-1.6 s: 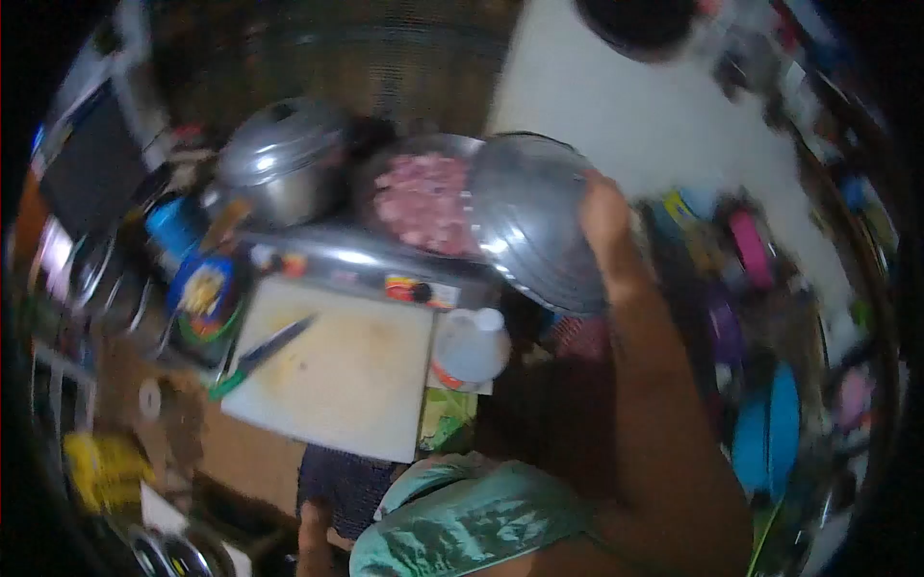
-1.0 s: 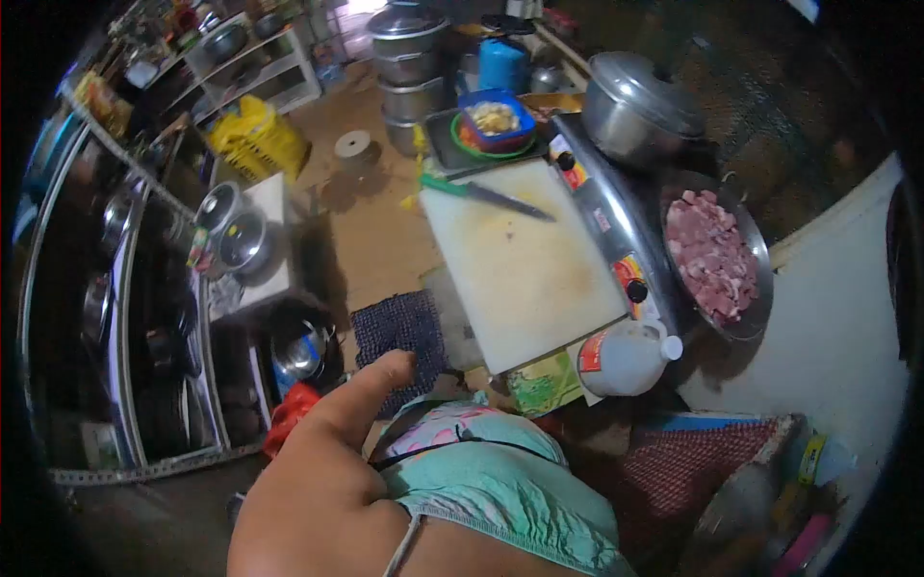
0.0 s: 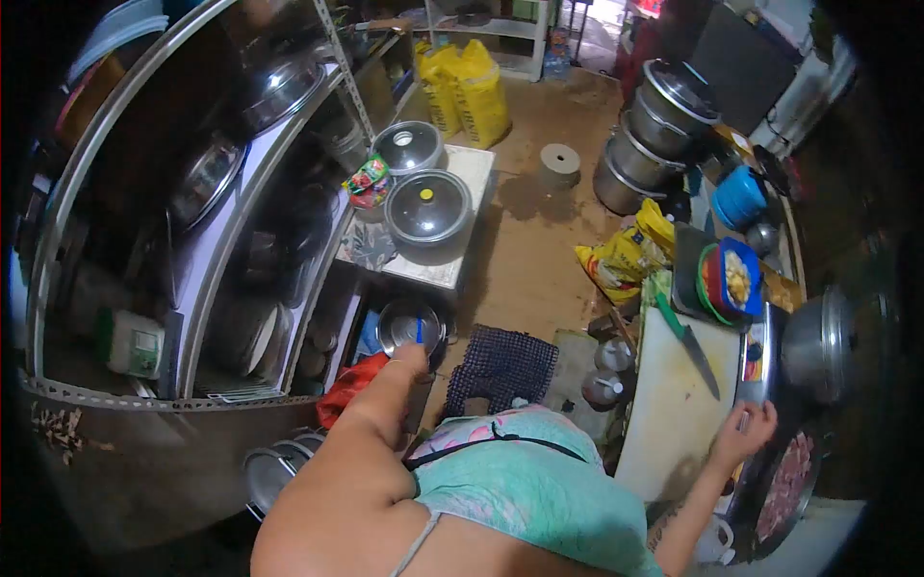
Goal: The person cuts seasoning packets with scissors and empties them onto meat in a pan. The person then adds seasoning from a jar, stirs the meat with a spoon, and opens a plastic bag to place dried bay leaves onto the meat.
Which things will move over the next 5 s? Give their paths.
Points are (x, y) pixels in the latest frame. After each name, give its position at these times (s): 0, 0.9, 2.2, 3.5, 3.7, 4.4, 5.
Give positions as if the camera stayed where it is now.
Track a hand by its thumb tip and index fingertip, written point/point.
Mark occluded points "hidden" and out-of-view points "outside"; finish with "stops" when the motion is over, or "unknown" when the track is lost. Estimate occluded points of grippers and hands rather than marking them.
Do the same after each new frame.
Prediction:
yellow seasoning sachet: hidden (581, 211) (454, 173) (515, 187) (555, 178) (834, 460) (815, 497)
green and red sauce pouch: (367, 176) (367, 176) (356, 155) (353, 173) stops
left hand: (423, 367)/(421, 358) (379, 198)/(377, 201) (343, 160)/(339, 161) (338, 170)/(330, 168) (400, 155)/(400, 145) (523, 248)/(519, 243) (553, 255)/(554, 253)
right hand: (743, 405)/(746, 408) (574, 217)/(577, 210) (447, 179)/(442, 178) (507, 187)/(506, 185) (543, 177)/(544, 174) (829, 463)/(831, 470) (815, 496)/(813, 504)

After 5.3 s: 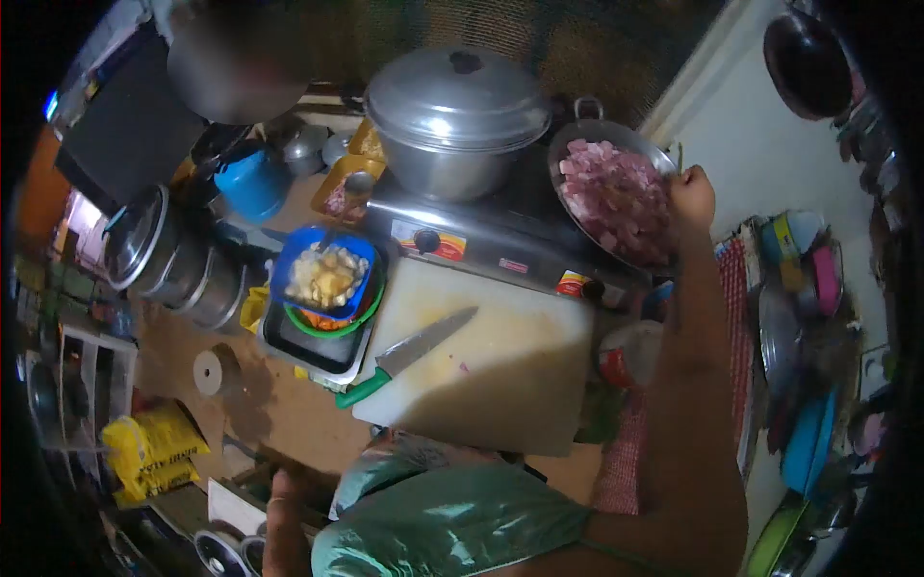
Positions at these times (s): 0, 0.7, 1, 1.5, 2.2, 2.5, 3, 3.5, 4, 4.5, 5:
yellow seasoning sachet: (679, 166) (580, 181) (257, 255) (236, 285) hidden hidden hidden hidden hidden hidden hidden
blue-handled scissors: hidden hidden hidden hidden hidden hidden hidden hidden (148, 536) (92, 335) (69, 298)
left hand: (308, 480)/(305, 472) (292, 475)/(287, 468) (244, 451)/(241, 446) (223, 487)/(226, 489) (204, 435)/(203, 432) (198, 492)/(193, 488) unknown
right hand: (676, 174)/(685, 181) (575, 206)/(590, 196) (257, 299)/(264, 283) (231, 293)/(233, 288) (235, 374)/(237, 373) (253, 390)/(255, 389) (253, 446)/(255, 440) (237, 567)/(230, 563) (163, 535)/(167, 528) (75, 305)/(78, 320) unknown

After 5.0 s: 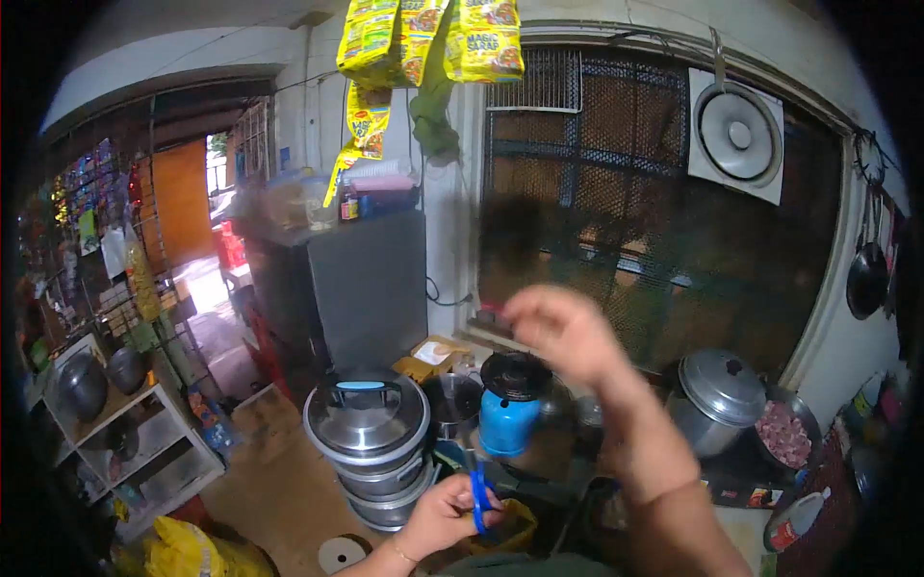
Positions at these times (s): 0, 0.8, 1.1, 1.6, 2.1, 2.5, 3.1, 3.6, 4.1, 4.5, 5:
blue-handled scissors: (475, 480) (322, 482) (333, 487) (339, 402) (380, 265) (399, 234) (397, 233) (445, 255) (626, 457) (651, 518) outside
long strip of yellow seasoning sachets: (485, 36) (493, 0) (528, 46) (472, 121) (450, 129) (458, 135) (457, 142) stops
yellow seasoning sachet: hidden hidden hidden (488, 225) (467, 243) (469, 243) (475, 249) (504, 296) (647, 478) (677, 522) (686, 569)
yellow seasoning sachet: hidden hidden hidden (492, 286) (480, 304) (475, 303) (484, 307) (503, 352) (636, 514) (673, 553) outside
left hand: (497, 519)/(493, 498) (354, 518)/(334, 515) (368, 518)/(348, 518) (366, 450)/(338, 425) (355, 326)/(334, 297) (343, 286)/(350, 241) (337, 262)/(352, 244) (407, 310)/(411, 289) (644, 481)/(632, 468) (660, 551)/(654, 535) outside
right hand: (517, 330)/(510, 316) outside (523, 2)/outside (559, 188)/(464, 193) (461, 222)/(447, 217) (465, 225)/(452, 216) (470, 226)/(458, 226) (506, 283)/(493, 283) (648, 479)/(636, 447) (684, 519)/(674, 511) (693, 566)/(685, 560)

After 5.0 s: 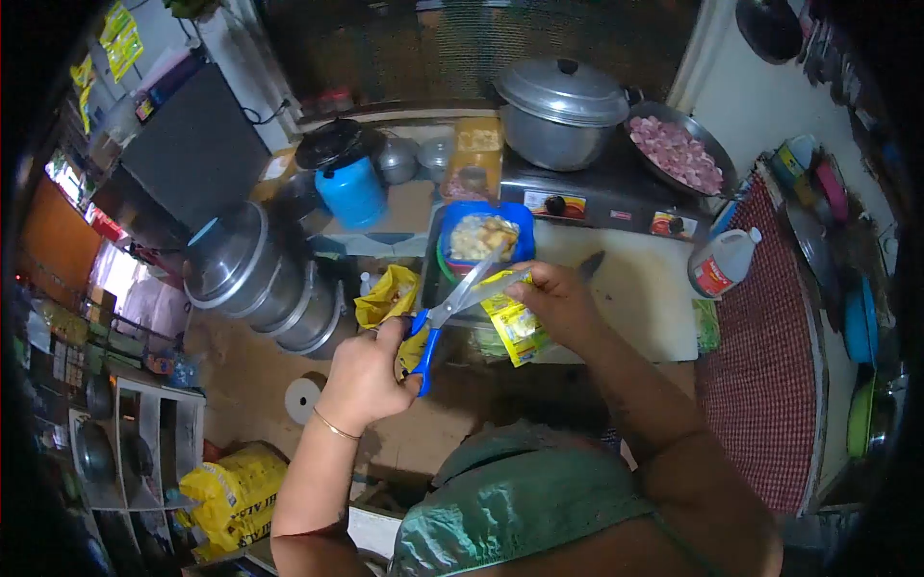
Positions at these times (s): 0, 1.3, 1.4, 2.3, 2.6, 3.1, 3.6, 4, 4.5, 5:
blue-handled scissors: (439, 314) (633, 231) (608, 264) (602, 300) (604, 300) (598, 299) (642, 256) (647, 244) (625, 262) (629, 267)
yellow seasoning sachet: (504, 294) (708, 132) (697, 137) (712, 153) (713, 148) (717, 146) (698, 147) (662, 191) (633, 204) (651, 237)
yellow seasoning sachet: (521, 333) hidden hidden hidden hidden hidden (684, 170) (669, 211) (658, 233) (654, 248)
left hand: (413, 375)/(406, 327) (639, 266)/(627, 246) (617, 300)/(603, 286) (621, 339)/(606, 325) (619, 335)/(611, 322) (620, 335)/(603, 322) (654, 300)/(637, 279) (660, 286)/(635, 260) (634, 304)/(616, 282) (637, 308)/(621, 285)
right hand: (510, 290)/(501, 282) (710, 141)/(714, 129) (705, 136)/(708, 126) (720, 153)/(720, 147) (720, 151)/(720, 146) (724, 144)/(728, 138) (691, 157)/(683, 153) (669, 186)/(662, 187) (655, 222)/(651, 221) (655, 233)/(647, 231)

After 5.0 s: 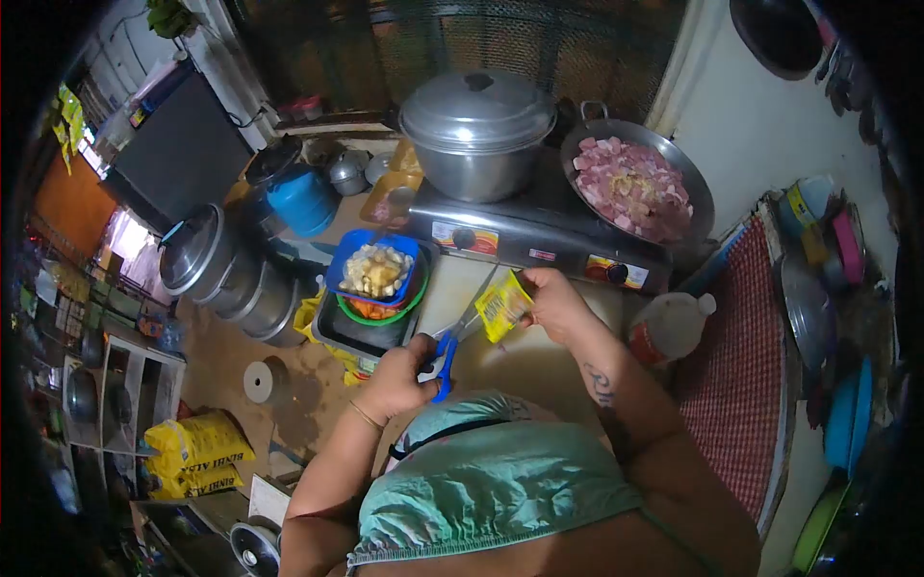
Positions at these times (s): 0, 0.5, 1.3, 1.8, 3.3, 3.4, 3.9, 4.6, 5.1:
blue-handled scissors: (453, 335) (457, 339) (504, 270) (540, 266) (436, 306) (438, 306) (404, 331) (254, 399) (227, 384)
yellow seasoning sachet: (501, 300) (508, 311) (522, 330) (542, 303) (479, 330) (482, 333) (439, 359) (262, 413) (255, 356)
yellow seasoning sachet: (502, 314) (513, 312) (529, 308) (553, 330) (678, 166) (679, 168) (674, 165) (335, 287) (251, 343)
left hand: (447, 384)/(437, 353) (444, 388)/(441, 363) (493, 324)/(489, 292) (513, 278)/(524, 257) (463, 340)/(447, 323) (466, 343)/(448, 327) (421, 370)/(404, 359) (260, 422)/(249, 427) (229, 394)/(219, 394)
right hand: (506, 296)/(499, 292) (515, 300)/(507, 300) (514, 303)/(507, 300) (544, 322)/(535, 317) (684, 156)/(689, 158) (684, 157)/(691, 156) (681, 159)/(688, 156) (344, 299)/(345, 302) (256, 344)/(251, 330)

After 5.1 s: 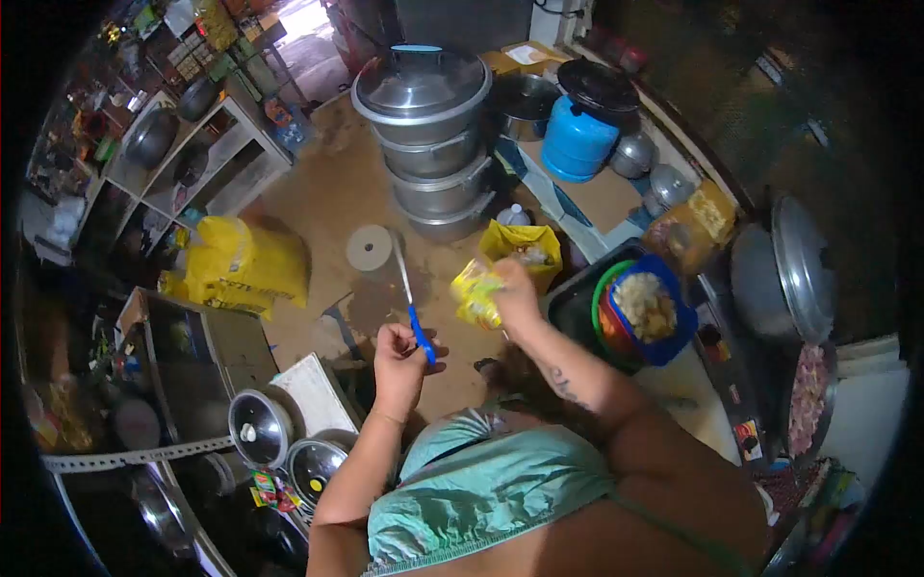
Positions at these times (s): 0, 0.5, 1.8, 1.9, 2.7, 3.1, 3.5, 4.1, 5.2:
blue-handled scissors: (411, 307) (427, 298) (632, 377) (640, 377) (650, 370) stops
left hand: (429, 344)/(411, 333) (437, 322)/(430, 316) (641, 413)/(634, 407) (650, 416)/(643, 410) (641, 423)/(637, 412) (654, 439)/(656, 433) (677, 438)/(671, 432) (594, 254)/(586, 232) (644, 471)/(651, 467)
right hand: (487, 289)/(492, 267) (474, 260)/(474, 257) (658, 545)/(655, 539) (661, 542)/(658, 535) (669, 531)/(666, 526) (667, 536)/(668, 532) (664, 538)/(661, 530) (693, 519)/(694, 515) (788, 552)/(785, 551)

